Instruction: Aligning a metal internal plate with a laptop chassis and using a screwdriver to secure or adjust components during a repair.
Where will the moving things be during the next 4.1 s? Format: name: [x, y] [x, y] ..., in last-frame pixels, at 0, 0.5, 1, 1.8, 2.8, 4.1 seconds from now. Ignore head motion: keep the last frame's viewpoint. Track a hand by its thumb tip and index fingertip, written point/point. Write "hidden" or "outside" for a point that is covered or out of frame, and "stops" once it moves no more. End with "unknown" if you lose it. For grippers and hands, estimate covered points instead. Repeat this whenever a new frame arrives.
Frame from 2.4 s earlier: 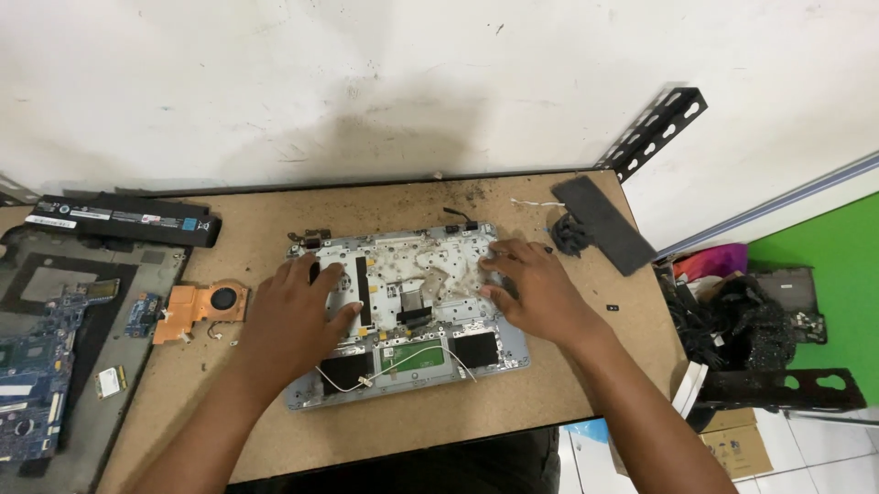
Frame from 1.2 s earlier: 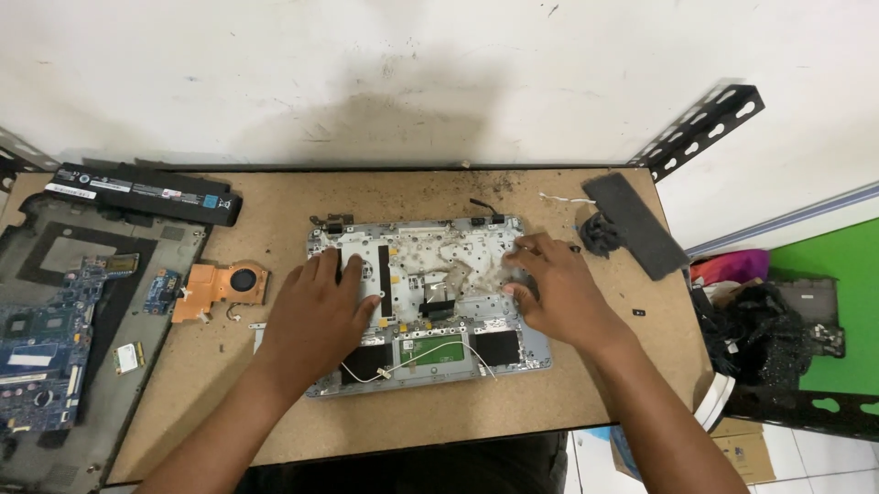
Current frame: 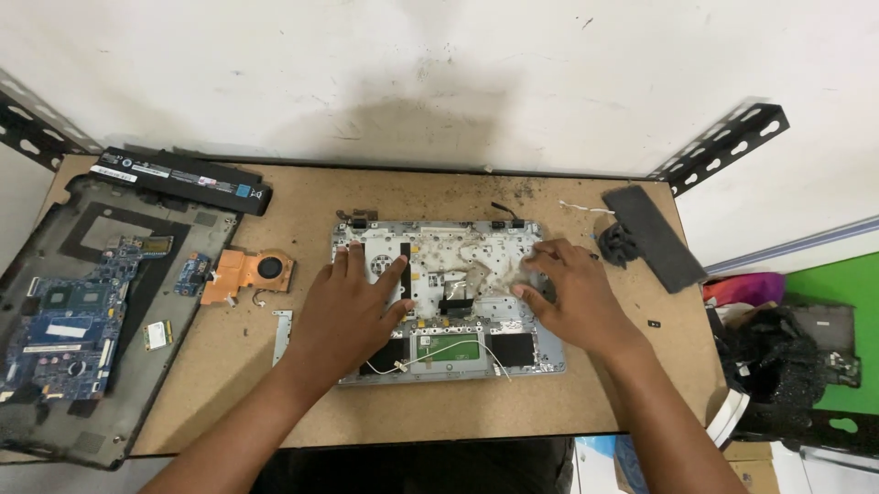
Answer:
left hand: [409, 298]/[400, 261] [411, 298]/[401, 262] [405, 296]/[401, 260] [536, 323]/[543, 283] [538, 329]/[533, 289] [385, 349]/[393, 333]
right hand: [517, 287]/[523, 267] [524, 283]/[527, 263] [609, 314]/[613, 289] [594, 343]/[612, 321] [600, 348]/[602, 335] [595, 352]/[593, 344]

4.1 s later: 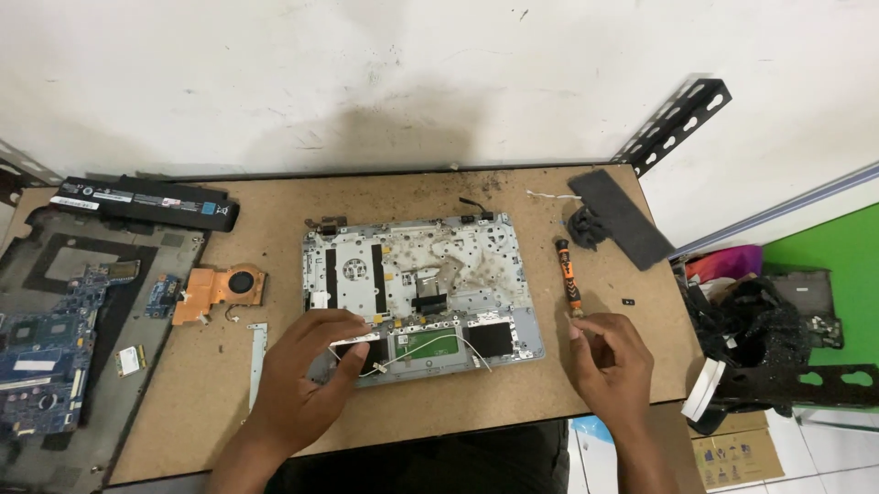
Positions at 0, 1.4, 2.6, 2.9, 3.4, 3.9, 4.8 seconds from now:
left hand: [360, 347]/[368, 331] [264, 477]/[277, 438] [350, 323]/[347, 300] [393, 266]/[394, 257] [399, 286]/[402, 271] [403, 285]/[407, 265] [412, 288]/[420, 268]
right hand: [571, 331]/[569, 323] [492, 227]/[490, 224] [483, 234]/[481, 233] [489, 243]/[483, 232] [483, 262]/[477, 242] stops

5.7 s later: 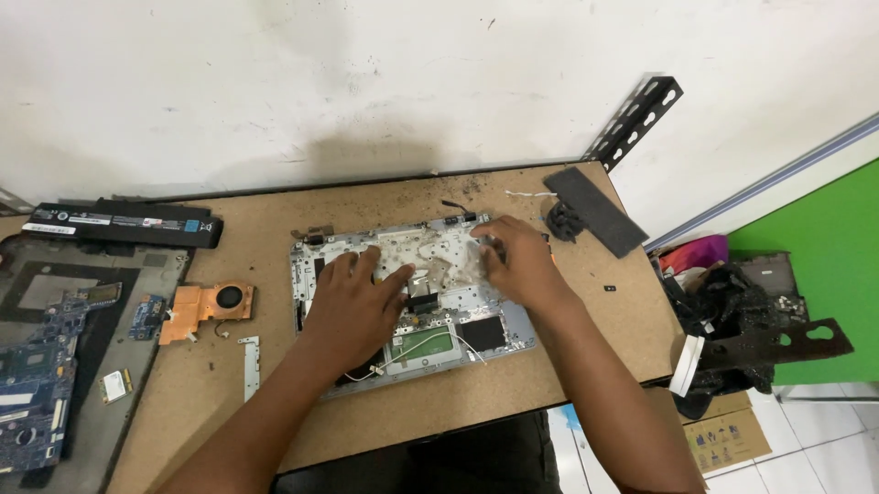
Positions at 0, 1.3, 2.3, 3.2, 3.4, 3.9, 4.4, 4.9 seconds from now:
orange and black screwdriver: [548, 247] [540, 256] [561, 253] [493, 216] [497, 220] [483, 221] stops
left hand: [400, 292]/[407, 271] [399, 295]/[404, 269] [400, 294]/[404, 269] [388, 285]/[390, 262] [354, 263]/[366, 249] [175, 293]/[203, 279] [168, 322]/[175, 304] [221, 282]/[223, 262]
right hand: [484, 249]/[470, 236] [540, 275]/[550, 251] [560, 251]/[573, 226] [493, 207]/[493, 195] [501, 208]/[502, 195] [490, 211]/[498, 199] [486, 211]/[491, 197] [491, 216]/[497, 201]

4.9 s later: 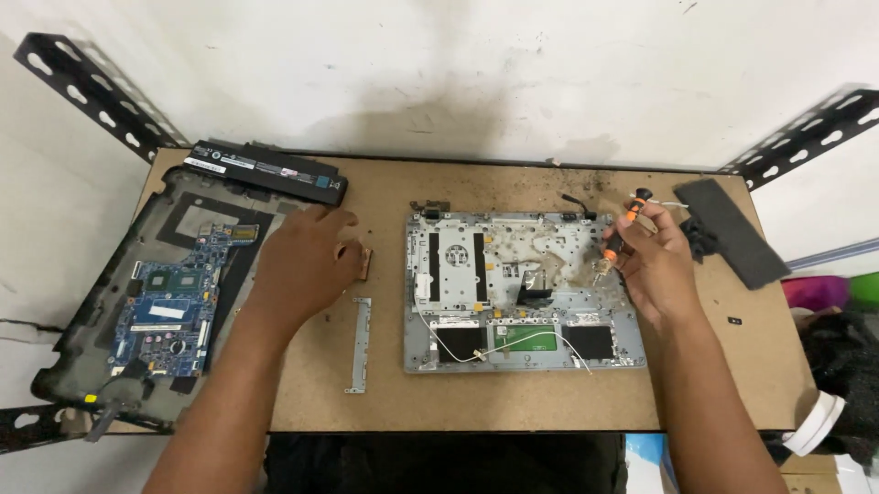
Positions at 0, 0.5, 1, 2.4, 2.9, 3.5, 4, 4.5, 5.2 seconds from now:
orange and black screwdriver: [622, 229] [619, 230] [615, 232] [615, 233] [616, 235] [642, 232] [640, 230] [653, 230] [670, 234]
left hand: [350, 243]/[351, 224] [336, 261]/[343, 245] [279, 273]/[292, 236] [239, 259]/[232, 221] [349, 315]/[358, 289] [277, 272]/[272, 223] [237, 257]/[213, 215] [321, 269]/[313, 220] [374, 393]/[372, 324]
right hand: [622, 220]/[630, 204] [616, 222]/[627, 204] [613, 221]/[630, 210] [613, 225]/[629, 210] [616, 223]/[629, 209] [641, 219]/[657, 209] [639, 219]/[655, 208] [651, 215]/[671, 211] [677, 215]/[697, 209]

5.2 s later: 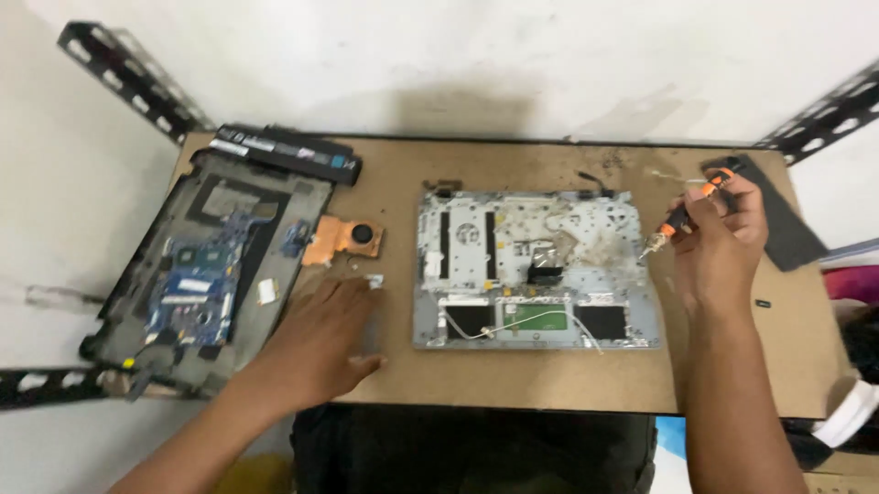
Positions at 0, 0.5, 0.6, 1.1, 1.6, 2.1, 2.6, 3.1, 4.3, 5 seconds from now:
orange and black screwdriver: [685, 210] [829, 243] [833, 244] [819, 250] [809, 250] [740, 250] [679, 235] [677, 240] [676, 240] [669, 241]
narrow silver metal plate: [372, 320] [369, 293] [371, 294] hidden hidden hidden hidden hidden [400, 190] [409, 274]
thin white cable: [507, 327] [507, 327] [507, 327] [507, 327] [507, 327] [507, 327] [507, 327] [546, 325] [368, 260] [383, 326]
left hand: [381, 366]/[379, 300] [350, 336]/[362, 306] [341, 328]/[361, 304] [320, 322]/[335, 287] [410, 324]/[435, 299] [492, 315]/[514, 299] [526, 316]/[539, 306] [533, 324]/[540, 322] [390, 203]/[389, 199] [381, 269]/[395, 263]
right hand: [693, 189]/[714, 183] [834, 229]/[857, 226] [838, 228]/[867, 226] [820, 237]/[845, 236] [811, 236]/[837, 247] [735, 234]/[759, 244] [670, 221]/[688, 217] [666, 227]/[682, 222] stops

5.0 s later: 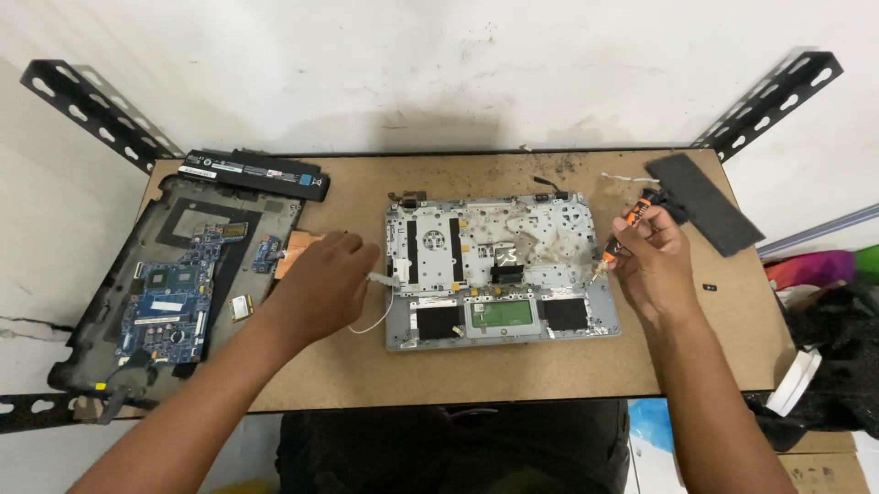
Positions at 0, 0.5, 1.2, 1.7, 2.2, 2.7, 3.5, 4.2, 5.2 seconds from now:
orange and black screwdriver: [622, 233] [599, 236] [575, 248] [578, 245] [582, 242] [583, 244] [575, 248] stops
narrow silver metal plate: [383, 280] [439, 302] hidden hidden hidden hidden [425, 303] [432, 302] [433, 301]
thin white cable: [360, 331] [294, 345] stops
left hand: [355, 276]/[369, 270] [413, 304]/[423, 297] [504, 336]/[509, 335] [386, 441]/[353, 455] [386, 451]/[363, 412] [392, 457]/[364, 411] [500, 344]/[500, 329] [493, 338]/[502, 334] [490, 341]/[506, 335]
right hand: [616, 224]/[629, 219] [587, 224]/[589, 214] [560, 239]/[563, 223] [566, 237]/[574, 227] [571, 236]/[578, 227] [573, 234]/[582, 225] [565, 241]/[567, 232] stops

